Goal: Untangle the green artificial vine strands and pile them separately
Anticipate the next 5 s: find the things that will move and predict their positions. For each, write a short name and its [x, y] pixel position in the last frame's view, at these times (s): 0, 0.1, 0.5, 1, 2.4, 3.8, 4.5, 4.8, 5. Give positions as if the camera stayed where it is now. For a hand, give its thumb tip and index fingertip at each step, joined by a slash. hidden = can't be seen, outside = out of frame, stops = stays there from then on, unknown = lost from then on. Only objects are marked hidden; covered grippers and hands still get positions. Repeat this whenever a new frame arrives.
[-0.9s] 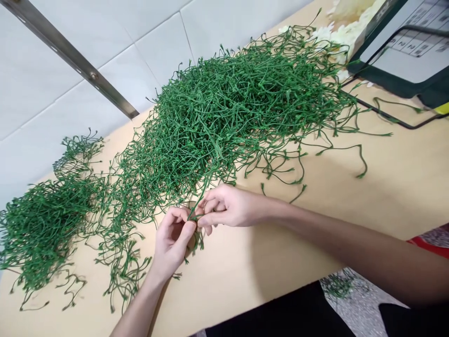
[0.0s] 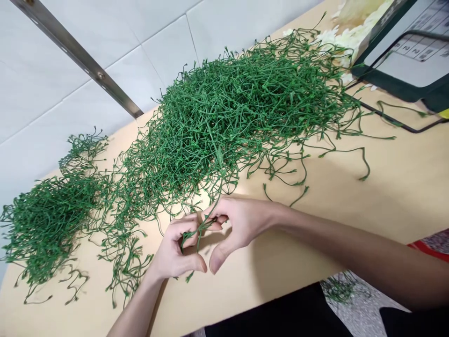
green artificial vine sprig: [201, 227] [204, 227] [206, 227] [172, 219] [191, 211] [183, 209] [188, 209] [189, 212] [189, 212]
left hand: [207, 272]/[185, 251] [214, 282]/[188, 250] [225, 258]/[179, 249] [160, 219]/[177, 233] [195, 215]/[197, 233] [177, 209]/[189, 216] [188, 213]/[189, 214] [186, 211]/[188, 216] [194, 215]/[190, 217]
right hand: [216, 277]/[222, 240] [214, 282]/[218, 244] [213, 287]/[227, 234] [204, 193]/[203, 186] [201, 212]/[198, 211] [201, 196]/[201, 193] [198, 226]/[190, 215] [199, 213]/[199, 216] [200, 213]/[198, 217]

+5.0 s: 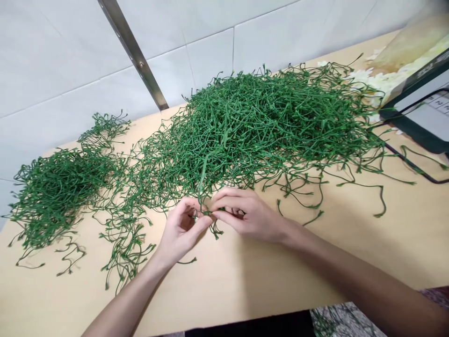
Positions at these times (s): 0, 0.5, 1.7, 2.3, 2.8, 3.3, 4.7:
green artificial vine sprig: [204, 210] [204, 207] [212, 218] [214, 221] [221, 225] [222, 227] [231, 200]
left hand: [210, 213]/[204, 214] [204, 209]/[203, 210] [216, 225]/[207, 225] [214, 225]/[208, 229] [227, 260]/[220, 237] [234, 296]/[200, 248] [208, 220]/[210, 229]
right hand: [215, 213]/[212, 216] [216, 209]/[215, 214] [213, 220]/[213, 220] [214, 231]/[215, 225] [214, 262]/[225, 236] unknown

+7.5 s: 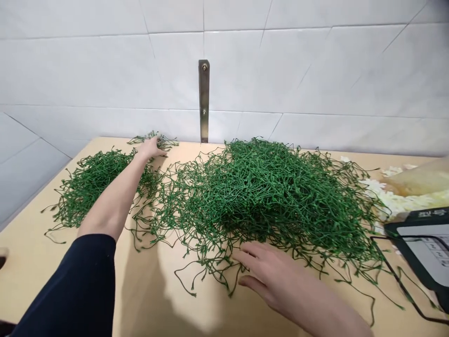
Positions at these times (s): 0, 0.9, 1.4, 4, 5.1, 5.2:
small bunch of green vine strands: [154, 142] [154, 174] [156, 235] hidden [276, 320] [266, 321]
left hand: [171, 153]/[160, 139] [151, 157]/[140, 151] [145, 195]/[142, 186] [254, 249]/[263, 257] [269, 309]/[265, 254] [275, 311]/[265, 254]
right hand: [247, 279]/[238, 269] [256, 271]/[246, 250] [209, 235]/[206, 233] unknown

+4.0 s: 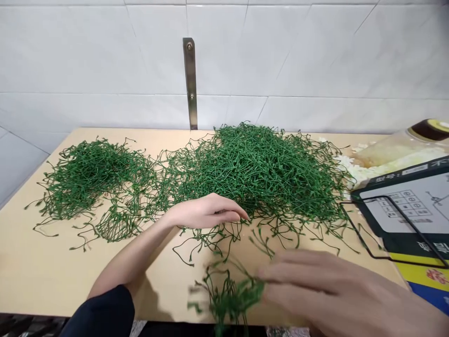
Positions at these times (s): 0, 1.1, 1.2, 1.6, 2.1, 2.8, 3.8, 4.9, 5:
small bunch of green vine strands: hidden [249, 245] [238, 248] [226, 252] [213, 259] [210, 266] [213, 271] [218, 269] [218, 269]
left hand: [242, 215]/[250, 222] [255, 257]/[250, 216] [259, 259]/[252, 218] [239, 239]/[238, 215] [214, 223]/[211, 234] [224, 225]/[217, 241] [227, 226]/[223, 239] [232, 234]/[225, 230] [232, 233]/[226, 228]

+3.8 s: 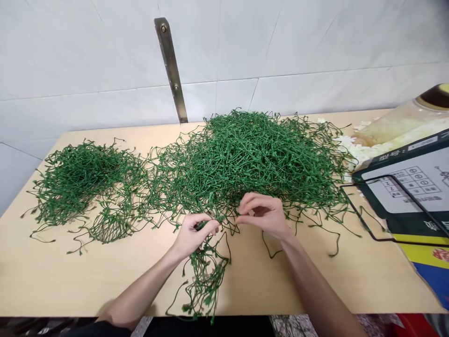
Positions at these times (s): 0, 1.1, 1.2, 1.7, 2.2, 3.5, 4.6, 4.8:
small bunch of green vine strands: [205, 267] [208, 265] [208, 265] [209, 265] [209, 263] [212, 265] [213, 268] [214, 270]
left hand: [218, 220]/[215, 234] [223, 229]/[216, 225] [223, 227]/[217, 223] [222, 225]/[217, 225] [229, 243]/[212, 230] [214, 229]/[223, 224] [215, 228]/[220, 231] [215, 228]/[218, 233]
right hand: [236, 223]/[240, 220] [228, 226]/[232, 224] [228, 227]/[232, 223] [227, 225]/[237, 202] [221, 232]/[223, 227] [220, 218]/[220, 211] [231, 226]/[219, 223] [227, 227]/[220, 225]

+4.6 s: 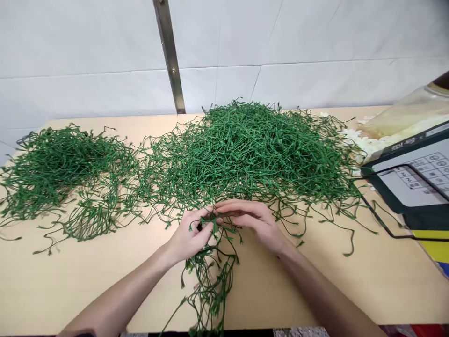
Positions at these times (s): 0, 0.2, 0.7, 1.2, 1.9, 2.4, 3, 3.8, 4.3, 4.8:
left hand: [213, 222]/[219, 226] [213, 223]/[217, 228] [218, 225]/[223, 223] [215, 223]/[220, 224] [218, 217]/[215, 237] [219, 227]/[214, 237] [220, 226]/[216, 230] [222, 221]/[217, 228] [216, 216]/[217, 219] [214, 221]/[218, 219]
right hand: [233, 219]/[218, 214] [227, 220]/[220, 216] [226, 213]/[224, 214] [224, 226]/[222, 218] [225, 208]/[223, 215] [239, 193]/[237, 212] [224, 229]/[225, 225] [225, 223]/[230, 222] [235, 218]/[229, 216] [227, 209]/[226, 208]

